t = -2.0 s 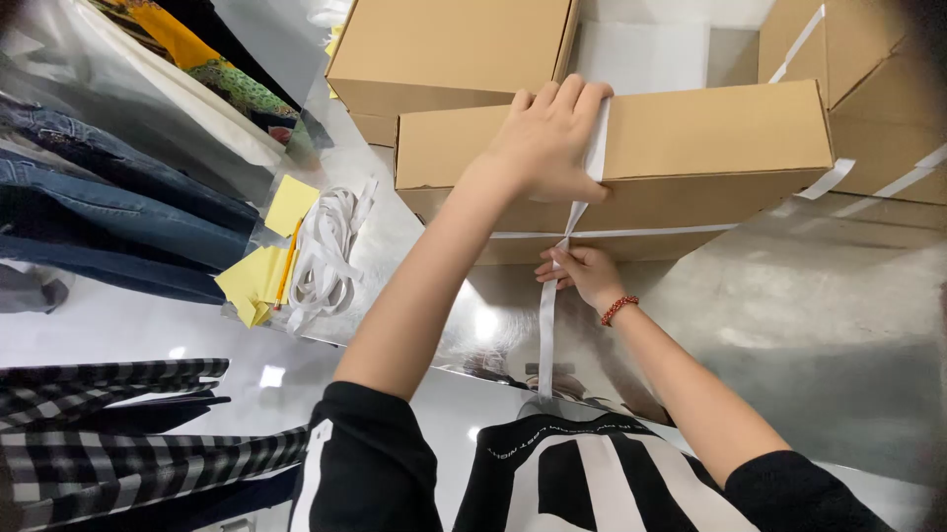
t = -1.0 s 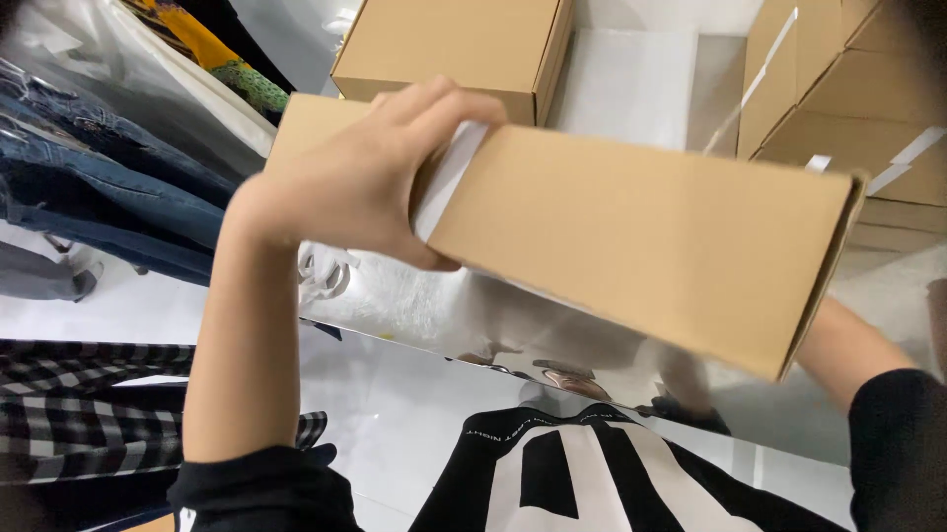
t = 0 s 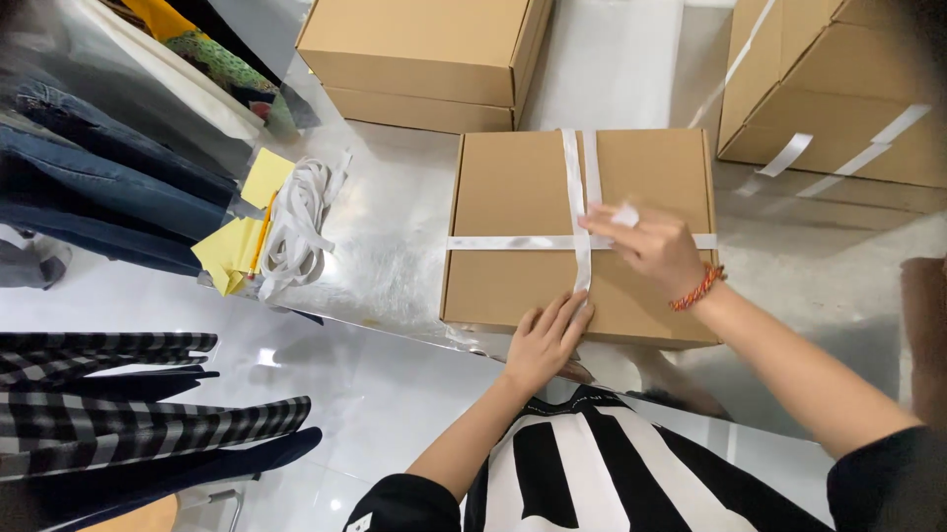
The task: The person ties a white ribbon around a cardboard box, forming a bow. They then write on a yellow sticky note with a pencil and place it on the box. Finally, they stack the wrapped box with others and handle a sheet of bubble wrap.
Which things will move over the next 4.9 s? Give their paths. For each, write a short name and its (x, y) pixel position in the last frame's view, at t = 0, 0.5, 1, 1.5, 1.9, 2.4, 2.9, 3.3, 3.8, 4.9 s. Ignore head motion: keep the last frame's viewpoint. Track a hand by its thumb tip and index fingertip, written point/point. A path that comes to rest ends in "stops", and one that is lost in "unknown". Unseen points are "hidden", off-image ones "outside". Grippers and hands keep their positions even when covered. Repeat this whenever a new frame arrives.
flat brown cardboard box: (580, 236) (584, 225) (586, 229) (592, 234) (594, 235) (592, 232) (591, 238) (599, 249) stops
white ribbon: (583, 239) (588, 234) (589, 234) (594, 242) (594, 237) (588, 225) stops
left hand: (582, 327)/(591, 308) (569, 291)/(576, 267) (442, 242)/(463, 245) (459, 235)/(461, 251) (457, 221)/(472, 229) (454, 210)/(475, 224) (499, 224)/(474, 202) (584, 279)/(555, 253) (595, 283)/(576, 263) (596, 287)/(583, 294)
right hand: (601, 236)/(583, 220) (623, 310)/(616, 295) (717, 232)/(699, 243) (725, 241)/(713, 270) (722, 245)/(705, 267) (720, 230)/(701, 245) (671, 180)/(678, 148) (601, 140)/(590, 127) (611, 119)/(593, 124) (619, 106)/(610, 115)

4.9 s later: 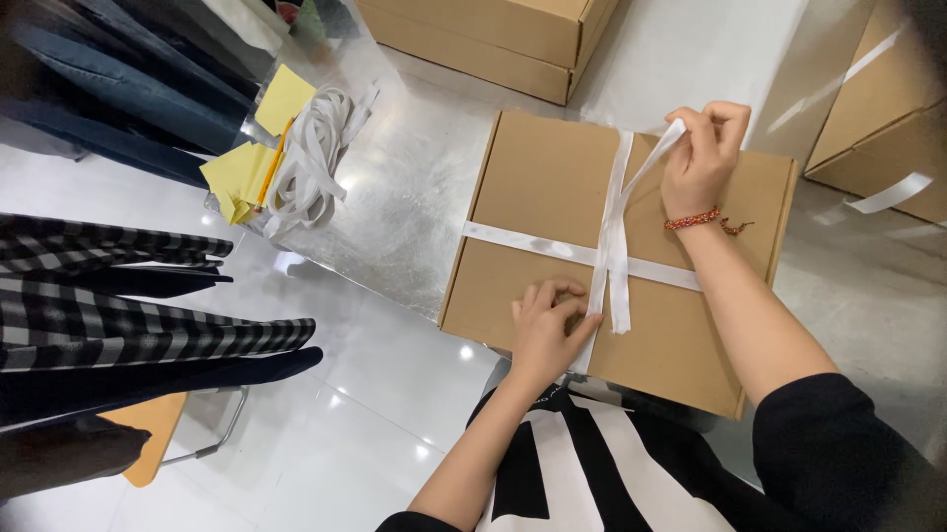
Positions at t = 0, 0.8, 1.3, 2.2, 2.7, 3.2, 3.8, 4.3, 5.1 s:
white ribbon: (611, 259) (608, 279) (591, 294) (583, 308) (576, 320) (577, 312) (573, 311) (588, 289) (590, 282)
left hand: (601, 318)/(585, 320) (588, 315)/(577, 313) (578, 333)/(565, 328) (573, 340)/(565, 334) (571, 340)/(563, 335) (566, 335)/(560, 322) (566, 332)/(565, 300) (564, 316)/(566, 293) (589, 318)/(574, 306)
right hand: (683, 115)/(669, 122) (620, 342)/(614, 338) (577, 373)/(570, 375) (564, 398)/(551, 401) (558, 401)/(547, 402) (557, 402)/(554, 398) (627, 369)/(632, 364) (618, 164)/(647, 186) (631, 315)/(625, 315)

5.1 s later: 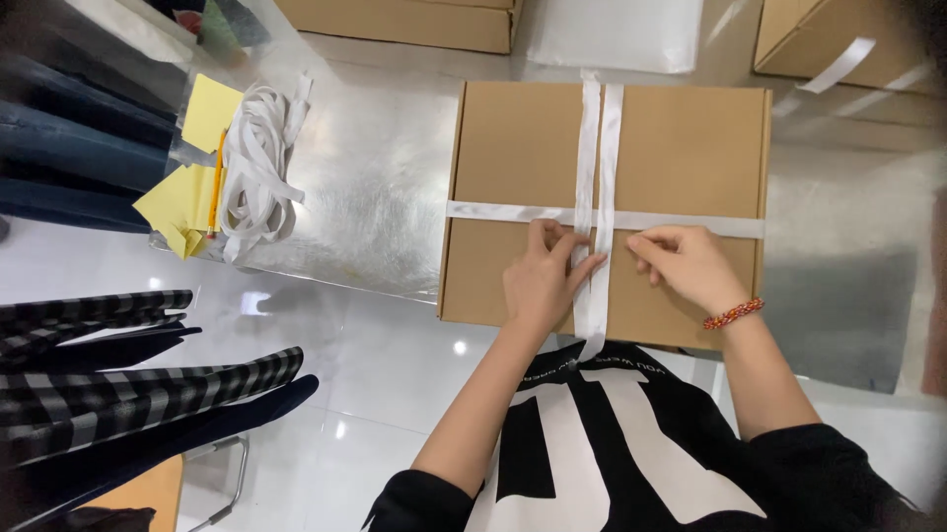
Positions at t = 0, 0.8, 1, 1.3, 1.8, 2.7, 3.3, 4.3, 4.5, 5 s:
white ribbon: (595, 219) (599, 226) (594, 221) (597, 224) (596, 223) (597, 242) (586, 247) (582, 255) (585, 237) (587, 222)
left hand: (600, 257)/(581, 250) (600, 221)/(589, 194) (588, 233)/(583, 215) (597, 250)/(592, 234) (604, 249)/(597, 247) (583, 292)/(566, 261) (580, 361)/(571, 344) (530, 272)/(536, 256) (545, 223)/(553, 208) (583, 177)/(572, 168)
right hand: (638, 246)/(631, 249) (636, 156)/(643, 155) (634, 115)/(638, 114) (619, 150)/(624, 146) (628, 191)/(643, 154) (602, 371)/(588, 359) (583, 235)/(585, 212) (566, 302)/(559, 281) (565, 278)/(559, 261) (577, 255)/(571, 239)

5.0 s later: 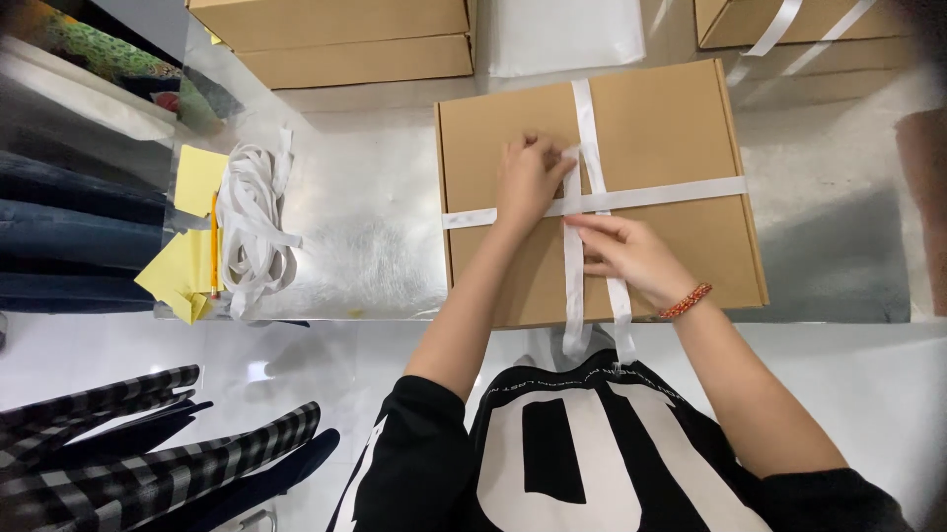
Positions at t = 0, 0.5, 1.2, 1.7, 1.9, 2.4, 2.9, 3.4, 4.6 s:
white ribbon: (584, 202) (590, 202) (591, 202) (600, 200) (604, 194) (601, 193) (583, 197) (584, 195) (606, 207)
left hand: (571, 162)/(559, 156) (584, 122)/(560, 109) (600, 224)/(595, 233) (631, 208)/(631, 231) (627, 203)/(634, 220) (624, 207)/(628, 229) (590, 220)/(591, 239) (559, 205)/(547, 213) (580, 217)/(604, 210)
right hand: (583, 232)/(572, 220) (569, 109)/(591, 126) (574, 104)/(569, 111) (576, 103)/(570, 107) (577, 96)/(574, 110) (578, 91)/(567, 99) (589, 79)/(577, 91) (705, 93)/(697, 123) (655, 232)/(662, 229)

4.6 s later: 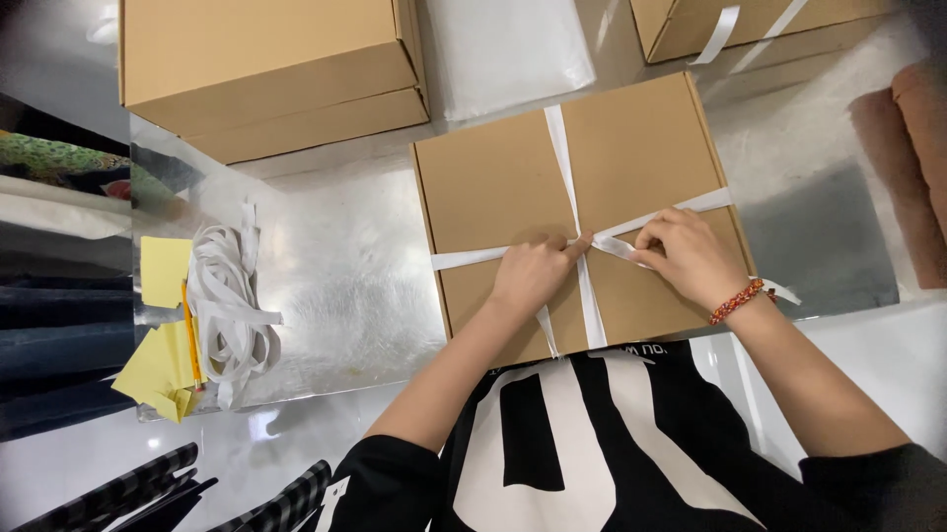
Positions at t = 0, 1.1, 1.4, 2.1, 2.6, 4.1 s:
left hand: (559, 255)/(581, 245) (578, 207)/(577, 224) (583, 190)/(583, 211) (586, 218)/(591, 213) (595, 225)/(603, 202) (583, 228)/(589, 238)
right hand: (637, 258)/(642, 255) (627, 192)/(631, 219) (608, 181)/(611, 205) (595, 226)/(582, 222) (591, 224)/(574, 212) (604, 218)/(597, 196)

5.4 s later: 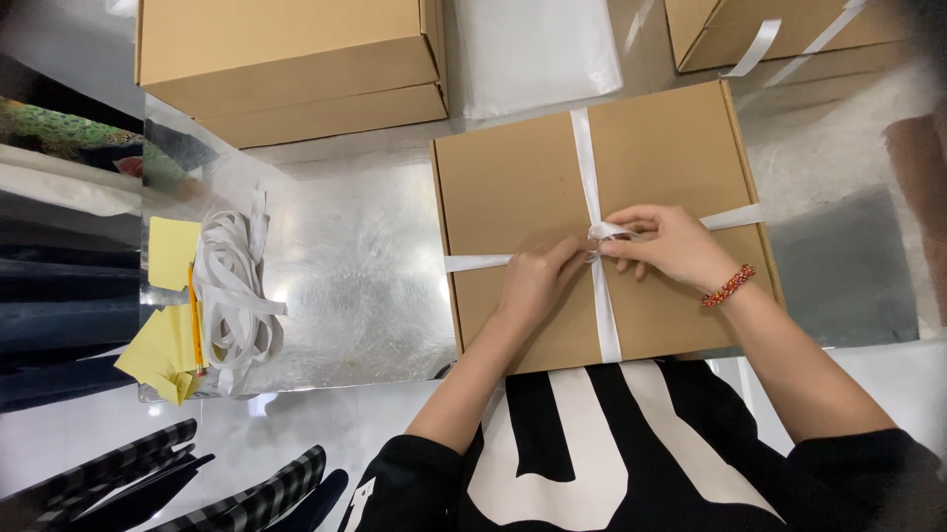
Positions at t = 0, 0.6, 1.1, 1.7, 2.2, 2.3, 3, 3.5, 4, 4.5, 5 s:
white ribbon: (596, 241) (596, 244) (574, 246) (583, 236) (595, 237) (595, 239) (593, 241) (592, 239) (586, 242) (591, 258) (602, 253)
left hand: (584, 254)/(590, 249) (608, 267)/(601, 223) (574, 279)/(571, 241) (607, 272)/(569, 261) (605, 264)/(571, 263) (603, 272)/(573, 260) (584, 274)/(583, 268) (599, 256)/(584, 266) (584, 268)/(573, 276) (574, 268)/(557, 292) (617, 212)/(611, 243)
right hand: (604, 253)/(607, 226) (636, 235)/(635, 227) (579, 267)/(576, 230) (607, 209)/(609, 203) (659, 183)/(654, 158) (607, 199)/(592, 177) (604, 224)/(603, 223) (609, 230)/(611, 231) (603, 222)/(615, 220) (633, 293)/(650, 296) (640, 244)/(643, 278)

